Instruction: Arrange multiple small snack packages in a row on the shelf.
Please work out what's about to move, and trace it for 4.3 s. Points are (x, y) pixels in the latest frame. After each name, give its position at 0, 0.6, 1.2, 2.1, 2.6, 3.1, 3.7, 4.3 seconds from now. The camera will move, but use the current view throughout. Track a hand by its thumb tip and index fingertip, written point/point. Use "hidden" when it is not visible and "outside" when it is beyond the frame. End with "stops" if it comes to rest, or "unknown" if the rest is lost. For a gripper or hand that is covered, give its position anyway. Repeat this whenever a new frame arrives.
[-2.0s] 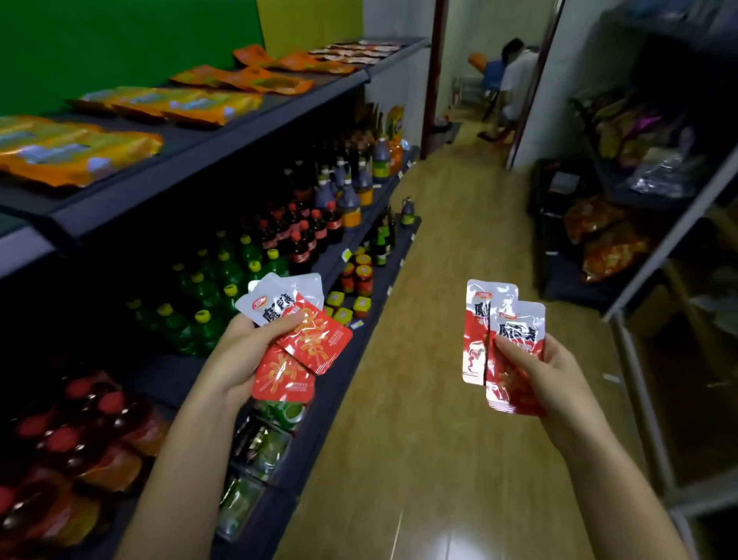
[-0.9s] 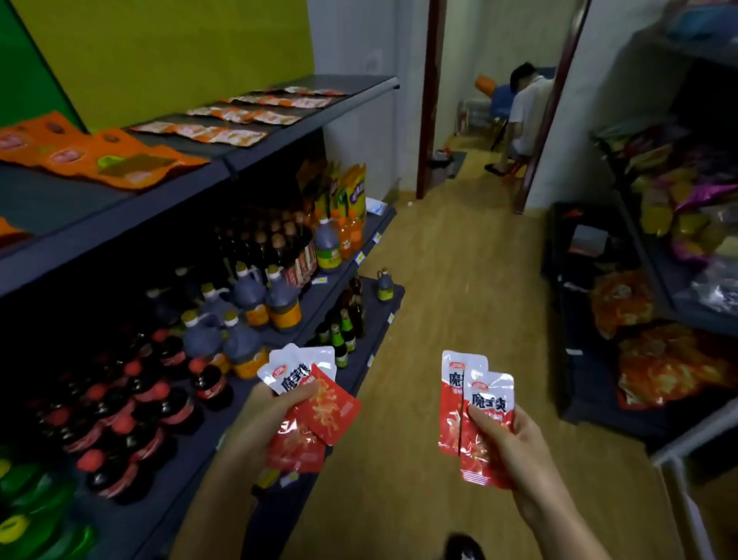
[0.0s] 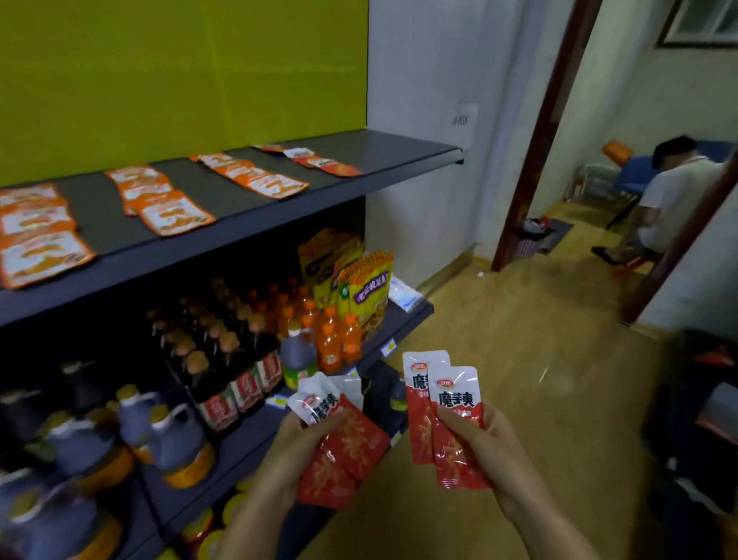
red konjac snack packet: (459, 427) (458, 255) (471, 86) (348, 112) (359, 111) stops
red konjac snack packet: (421, 402) (442, 241) (490, 65) (364, 63) (376, 64) (402, 64) (399, 103) (422, 82)
red konjac snack packet: (344, 430) (393, 270) (357, 123) (276, 93) (290, 97) (314, 102) (315, 103) (336, 112)
red konjac snack packet: (325, 476) (419, 304) (382, 168) (283, 125) (295, 128) (319, 131) (317, 128) (338, 139)
left hand: (344, 415)/(344, 402) (412, 264)/(410, 265) (373, 122)/(370, 117) (290, 96)/(288, 97) (304, 101)/(303, 103) (325, 101)/(324, 104) (321, 100)/(321, 103) (341, 109)/(343, 113)
right hand: (433, 412)/(436, 402) (430, 265)/(423, 255) (395, 125)/(393, 119) (318, 135)/(335, 131) (320, 108)/(327, 127) (334, 103)/(341, 111) (354, 136)/(356, 147) (348, 107)/(358, 125)

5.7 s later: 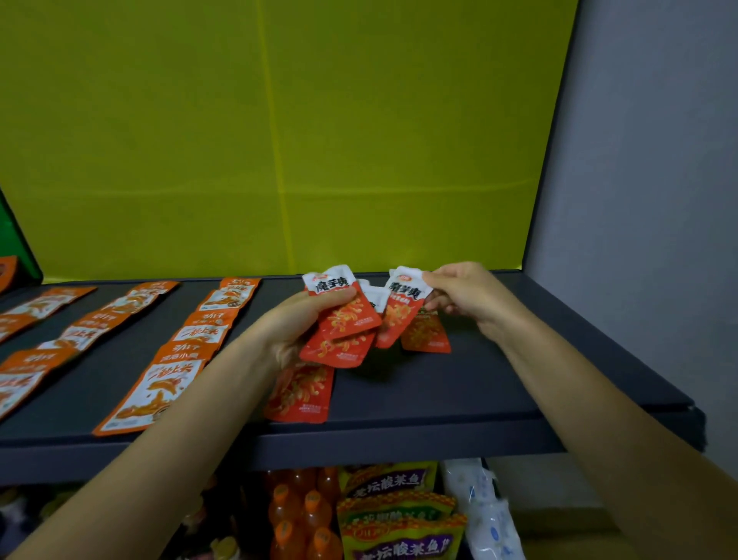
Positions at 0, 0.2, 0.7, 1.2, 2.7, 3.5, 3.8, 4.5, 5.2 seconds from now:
red konjac snack packet: (402, 306) (429, 329) (441, 376) stops
red konjac snack packet: hidden (348, 287) (369, 293) (417, 287) (488, 282) stops
red konjac snack packet: (343, 301) (316, 291) (337, 296) (390, 291) (429, 256) (537, 272) (526, 315) stops
red konjac snack packet: (339, 344) (313, 332) (330, 340) (375, 337) (417, 286) (445, 266) (444, 278) (544, 337) (561, 376)
left hand: (359, 293)/(367, 299) (333, 279)/(341, 285) (354, 285)/(360, 291) (406, 281)/(409, 288) (440, 256)/(437, 254) (443, 244)/(450, 249) (436, 259)/(439, 267) (529, 313)/(537, 313) (510, 321)/(504, 317)
right hand: (420, 274)/(417, 285) (445, 289)/(449, 303) (427, 333)/(438, 340) (425, 270)/(422, 301) (495, 248)/(511, 270) (537, 272)/(532, 288) (525, 305)/(532, 334) (546, 313)/(568, 352) (560, 352)/(601, 376)

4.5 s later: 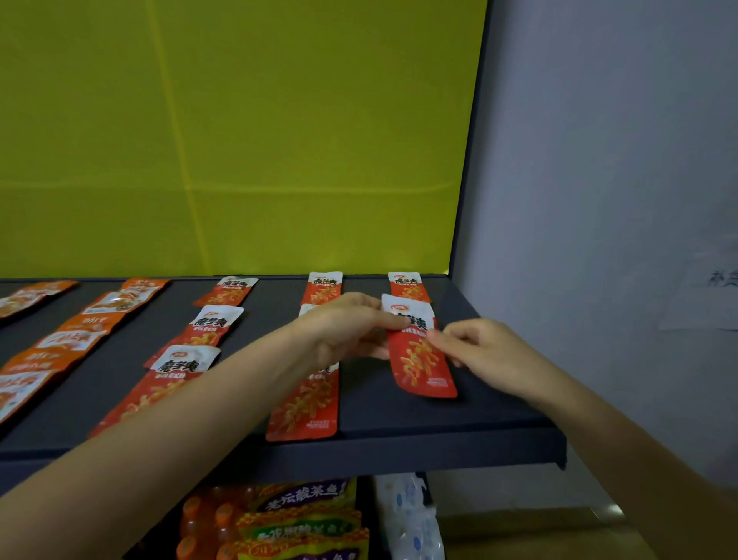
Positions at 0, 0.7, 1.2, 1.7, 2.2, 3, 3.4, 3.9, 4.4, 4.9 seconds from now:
red konjac snack packet: (308, 311) (308, 311) (308, 311) (308, 311) (308, 311) (313, 325) (316, 326) stops
red konjac snack packet: (417, 349) (434, 389) (439, 384) stops
left hand: (410, 323)/(418, 323) (391, 331)/(386, 327) (388, 300)/(390, 297) (390, 303)/(394, 304) (295, 293)/(311, 298) (300, 304)/(310, 312) (168, 287)/(191, 283) (161, 334)/(196, 321) (130, 361)/(158, 335) (124, 381)/(138, 334)
right hand: (424, 323)/(443, 364) (441, 364)/(476, 390) (438, 303)/(437, 288) (430, 293)/(418, 294) (362, 266)/(361, 267) (332, 299)/(329, 318) (247, 307)/(263, 307) (216, 327)/(221, 327) (168, 370)/(222, 329) (148, 368)/(186, 328)

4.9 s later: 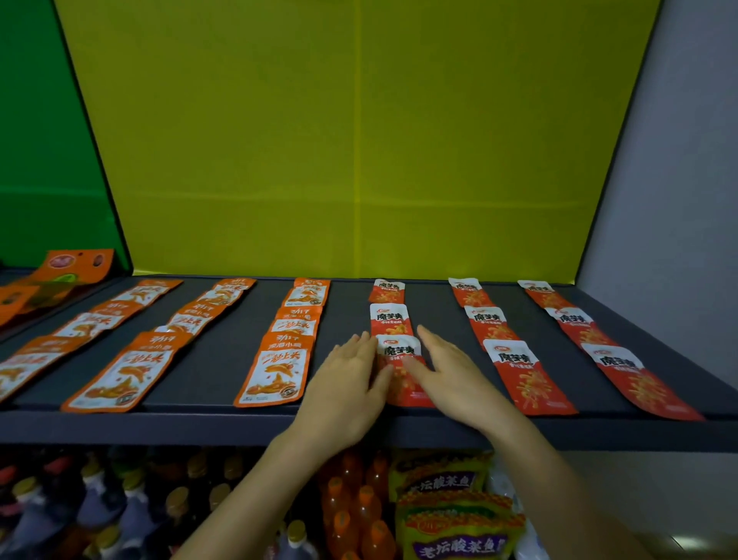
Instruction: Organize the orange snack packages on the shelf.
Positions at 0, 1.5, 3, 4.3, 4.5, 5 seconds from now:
large orange snack bag: hidden outside outside outside (4, 348) (14, 348)
left hand: (392, 356)/(379, 321) (256, 288)/(268, 284) (157, 333)/(173, 317) outside outside outside
right hand: (399, 348)/(406, 318) (303, 289)/(314, 281) (179, 337)/(203, 313) outside outside/(28, 295) (5, 305)/(28, 303)

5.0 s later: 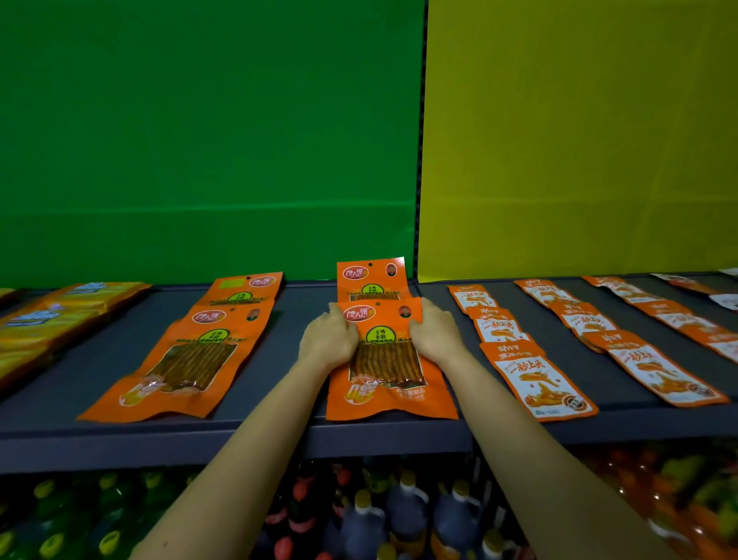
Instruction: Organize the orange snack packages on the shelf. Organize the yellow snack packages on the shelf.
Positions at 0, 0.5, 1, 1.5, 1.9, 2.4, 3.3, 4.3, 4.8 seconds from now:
large orange snack bag: (387, 358) (386, 356) (412, 352) (412, 352) (412, 352) (412, 352) (412, 352) hidden hidden
large orange snack bag: (188, 360) (188, 360) (188, 360) (216, 364) (205, 365) (211, 347) stops
left hand: (350, 316)/(332, 298) (343, 312)/(329, 293) (156, 307)/(167, 313) (188, 317)/(191, 308) (179, 322)/(184, 309) (127, 299)/(138, 290) outside/(13, 311) outside outside
right hand: (413, 314)/(412, 312) (411, 306)/(419, 289) (266, 310)/(285, 286) (240, 322)/(258, 312) (230, 324)/(253, 308) (208, 304)/(232, 283) (23, 328)/(42, 321) outside outside

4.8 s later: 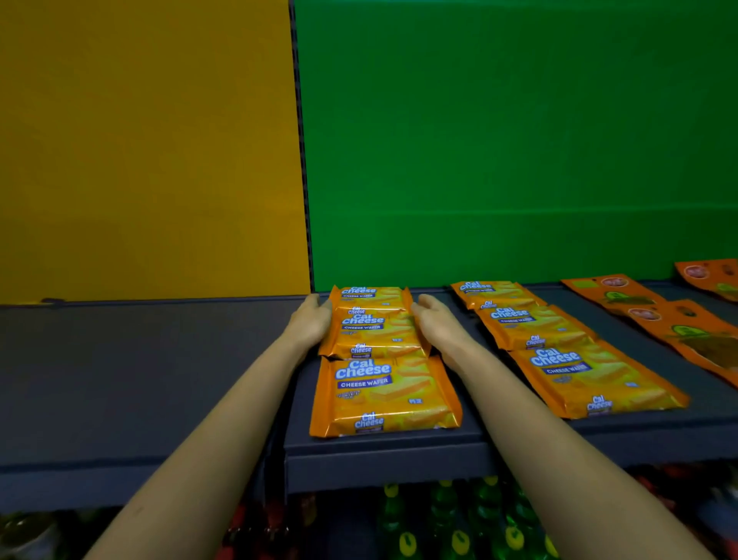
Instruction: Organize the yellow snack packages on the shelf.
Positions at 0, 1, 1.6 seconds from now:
left hand: (333, 296)/(315, 294) (350, 314)/(357, 312) (348, 371)/(338, 338)
right hand: (410, 306)/(412, 306) (402, 307)/(399, 316) (415, 370)/(413, 330)

